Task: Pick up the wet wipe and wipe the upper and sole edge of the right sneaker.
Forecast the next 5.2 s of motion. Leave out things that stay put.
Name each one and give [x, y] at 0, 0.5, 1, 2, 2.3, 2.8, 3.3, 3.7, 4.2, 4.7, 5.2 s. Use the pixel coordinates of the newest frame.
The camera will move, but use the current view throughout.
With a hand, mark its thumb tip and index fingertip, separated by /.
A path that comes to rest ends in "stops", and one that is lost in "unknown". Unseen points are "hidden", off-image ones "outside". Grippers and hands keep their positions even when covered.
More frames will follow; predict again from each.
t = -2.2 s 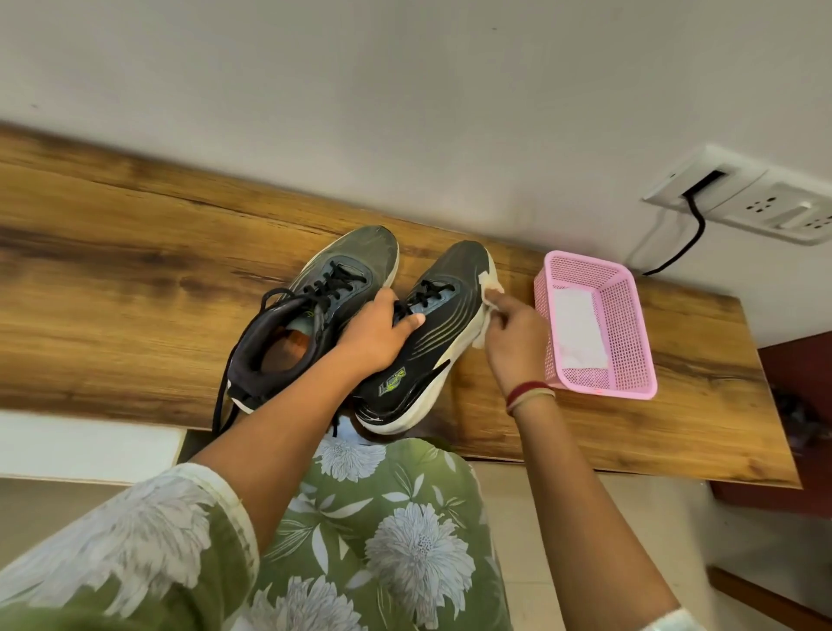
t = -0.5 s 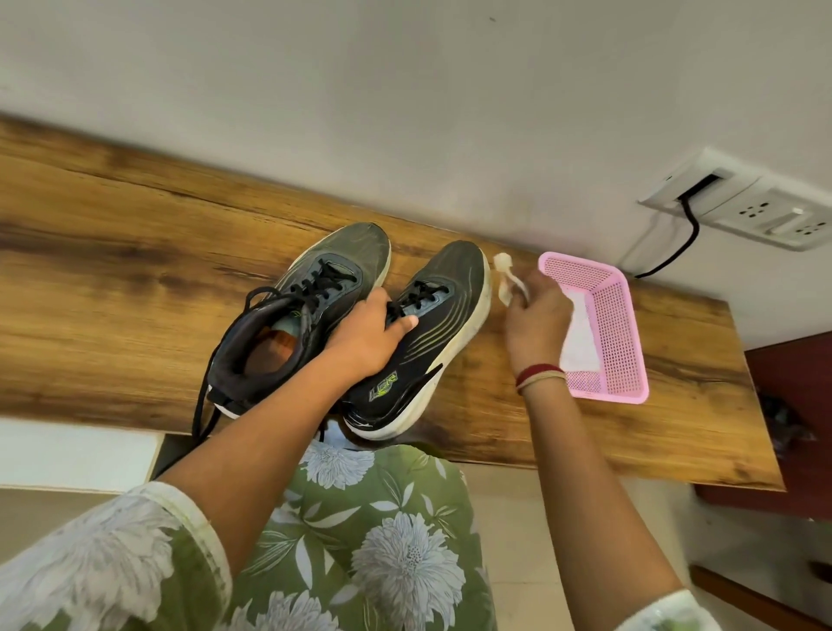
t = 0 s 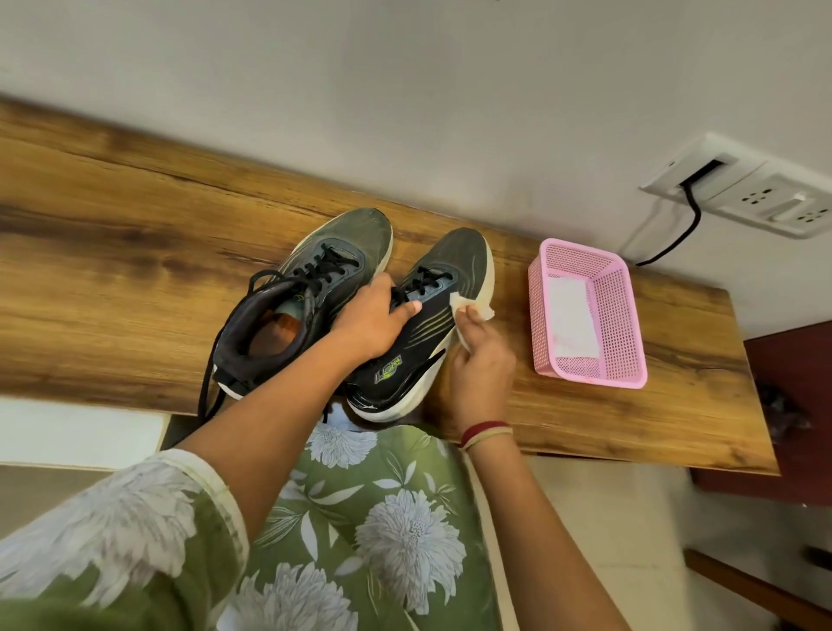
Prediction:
white wet wipe: [468, 312] [442, 353] [412, 392] [479, 337] [509, 322] [511, 326] [491, 353] [437, 364] [429, 360] [443, 344] [458, 333]
grey and black sneaker: [421, 325] [420, 323] [419, 324] [433, 344] [432, 340] [427, 341] [404, 359] [401, 362] stops
left hand: [418, 300]/[394, 297] [415, 298]/[391, 295] [415, 297]/[390, 294] [451, 334]/[448, 293] [444, 333]/[440, 301] [435, 324]/[431, 301] [407, 424]/[426, 332] [397, 382]/[416, 337] [386, 379]/[411, 348] [402, 384]/[405, 351] [398, 384]/[394, 344]
right hand: [464, 339]/[460, 309] [449, 372]/[446, 345] [416, 401]/[410, 378] [472, 363]/[465, 335] [508, 336]/[509, 310] [512, 344]/[512, 313] [491, 361]/[491, 334] [440, 393]/[419, 375] [443, 389]/[420, 369] [461, 355]/[445, 333] [469, 352]/[455, 329]

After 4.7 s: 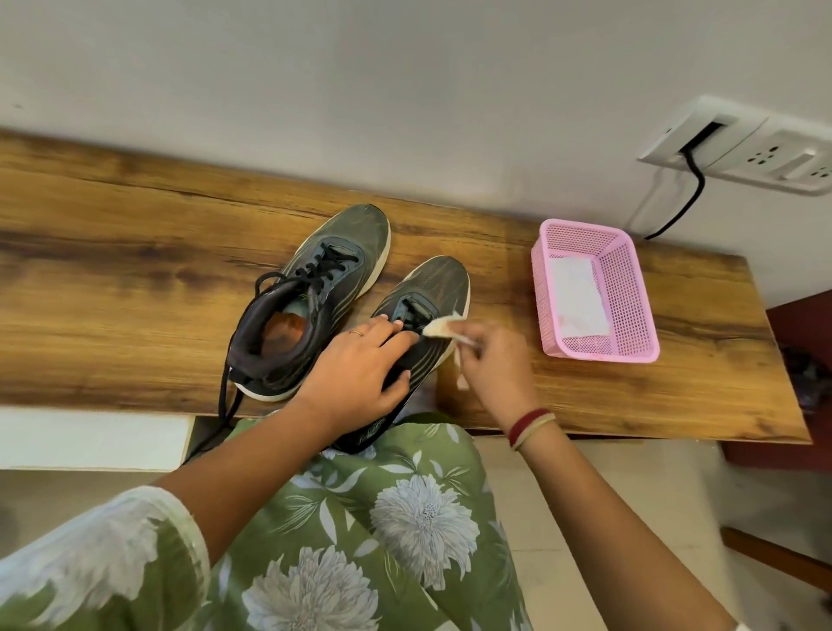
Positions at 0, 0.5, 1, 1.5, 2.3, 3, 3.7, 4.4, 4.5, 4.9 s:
white wet wipe: [446, 330] [460, 318] [441, 330] [457, 286] [448, 298] [460, 262] [453, 251] [457, 251] [451, 255] [445, 291]
right hand: [464, 340]/[448, 319] [472, 336]/[457, 315] [452, 345]/[435, 331] [466, 303]/[454, 284] [464, 299]/[448, 281] [472, 272]/[465, 252] [470, 265]/[458, 246] [471, 268]/[459, 248] [453, 274]/[440, 255] [457, 283]/[435, 269]

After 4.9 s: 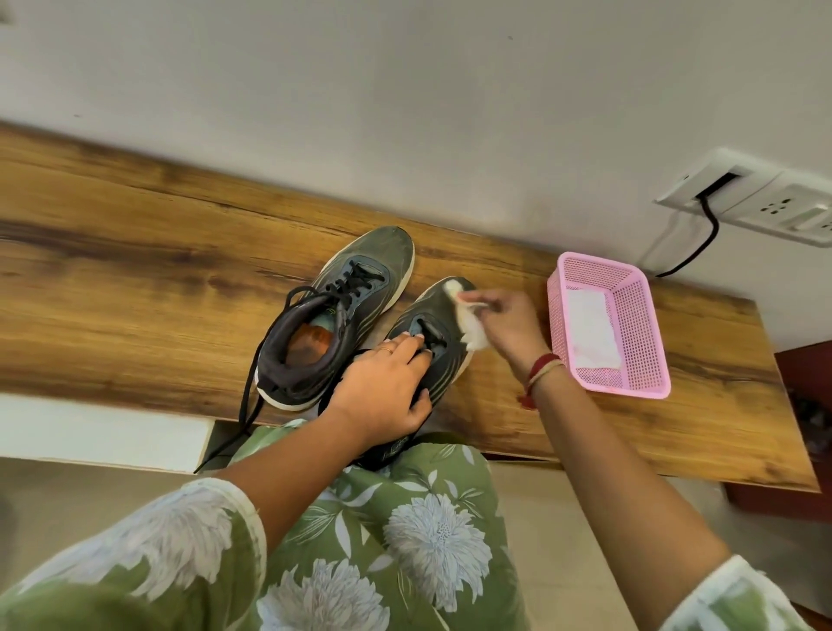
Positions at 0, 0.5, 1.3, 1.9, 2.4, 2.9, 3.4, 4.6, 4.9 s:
white wet wipe: [465, 315] [441, 297] [440, 302] [430, 275] [438, 276] [445, 306] [490, 341] [498, 302] [456, 325]
left hand: [430, 386]/[431, 345] [422, 394]/[418, 362] [428, 390]/[426, 358] [425, 394]/[424, 361] [425, 395]/[420, 366] [426, 389]/[425, 353] [424, 395]/[423, 362] stops
right hand: [477, 308]/[457, 293] [449, 314]/[432, 299] [453, 294]/[429, 279] [451, 283]/[430, 267] [459, 283]/[441, 263] [467, 313]/[445, 293] [497, 343]/[482, 313] [510, 303]/[500, 290] [477, 338]/[462, 326]

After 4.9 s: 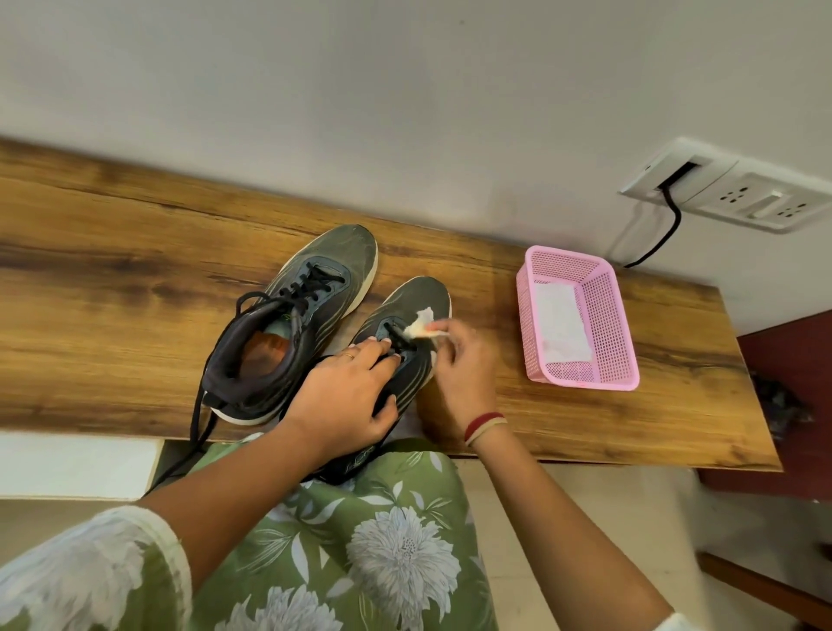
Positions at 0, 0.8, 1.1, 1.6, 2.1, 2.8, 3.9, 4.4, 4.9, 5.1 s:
white wet wipe: [422, 327] [385, 316] [405, 280] [414, 257] [487, 303] [486, 340] [453, 334] [450, 365] [436, 286] [409, 300]
left hand: [390, 401]/[390, 365] [391, 401]/[385, 372] [391, 399]/[387, 371] [393, 401]/[389, 371] [410, 387]/[401, 348] [418, 356]/[380, 340] [416, 354]/[390, 337] [420, 361]/[395, 343] [423, 371]/[403, 349] [423, 372]/[401, 350]
right hand: [445, 339]/[429, 327] [404, 325]/[392, 319] [428, 281]/[417, 274] [434, 264]/[422, 254] [497, 297]/[505, 281] [495, 335]/[497, 322] [466, 363]/[449, 339] [460, 382]/[447, 361] [453, 300]/[443, 280] [429, 320]/[410, 299]

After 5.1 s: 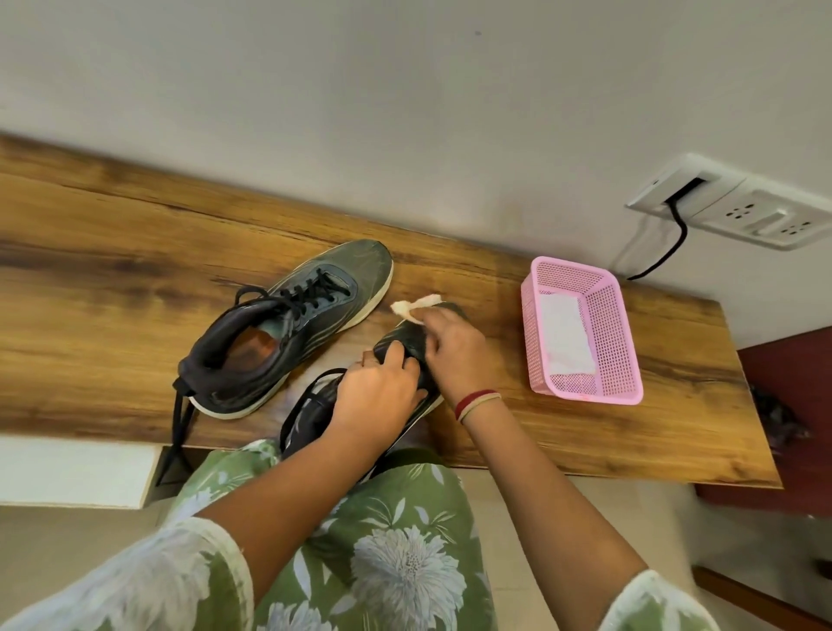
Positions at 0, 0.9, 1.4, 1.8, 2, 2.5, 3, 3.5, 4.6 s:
white wet wipe: [413, 308] [480, 291] [478, 295] [490, 294] [449, 313] [398, 380] [464, 355] [438, 332] [440, 326]
grey and black sneaker: [381, 386] [381, 396] [393, 380] [397, 394] [391, 402] [392, 402] [389, 403] [387, 397] [395, 399]
left hand: [426, 382]/[404, 359] [404, 427]/[344, 346] [372, 497]/[359, 396] [383, 457]/[380, 366] [398, 477]/[387, 396] [403, 465]/[389, 414] [404, 463]/[389, 409] [404, 456]/[388, 421] [410, 465]/[403, 421]
right hand: [433, 329]/[414, 307] [487, 287]/[488, 269] [491, 291]/[479, 275] [502, 299]/[501, 284] [458, 334]/[444, 317] [423, 385]/[402, 381] [469, 342]/[461, 316] [445, 359]/[424, 339] [456, 340]/[438, 324]

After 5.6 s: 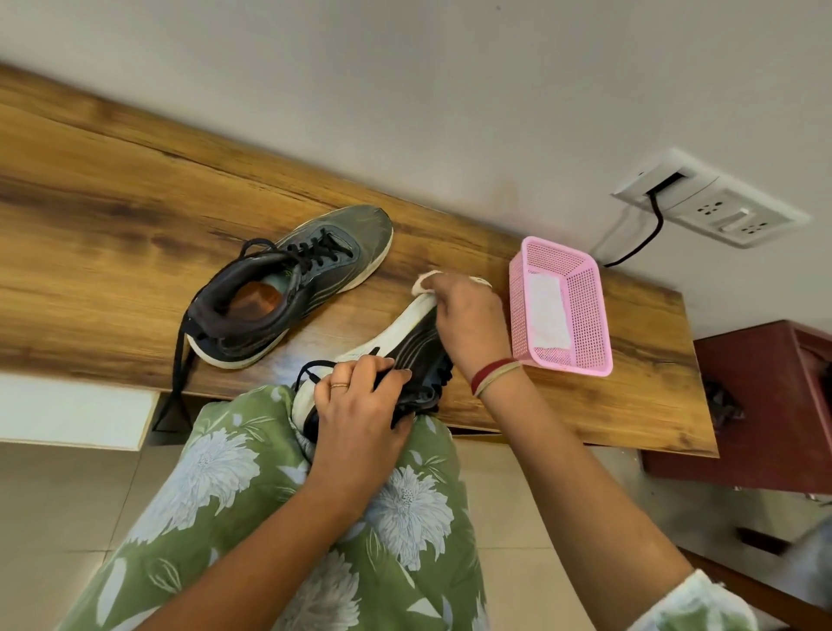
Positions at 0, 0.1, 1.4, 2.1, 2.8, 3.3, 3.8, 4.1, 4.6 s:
white wet wipe: [425, 282] [403, 299] [433, 326] [447, 296] [452, 285] [409, 347] [444, 292] [479, 309] [443, 269]
grey and black sneaker: [395, 356] [395, 356] [396, 350] [397, 345] [397, 335] [398, 334] [395, 328] [397, 332] [386, 334]
left hand: [408, 420]/[401, 376] [409, 418]/[401, 378] [406, 405]/[392, 370] [409, 403]/[389, 363] [410, 392]/[376, 366] [411, 396]/[379, 372] [409, 389]/[371, 364] [410, 390]/[373, 364] [372, 385]/[375, 355]
right hand: [444, 292]/[421, 279] [419, 309]/[399, 300] [432, 350]/[411, 330] [456, 324]/[438, 304] [462, 306]/[449, 289] [416, 342]/[400, 332] [440, 313]/[433, 290] [484, 304]/[481, 288] [458, 284]/[442, 267]

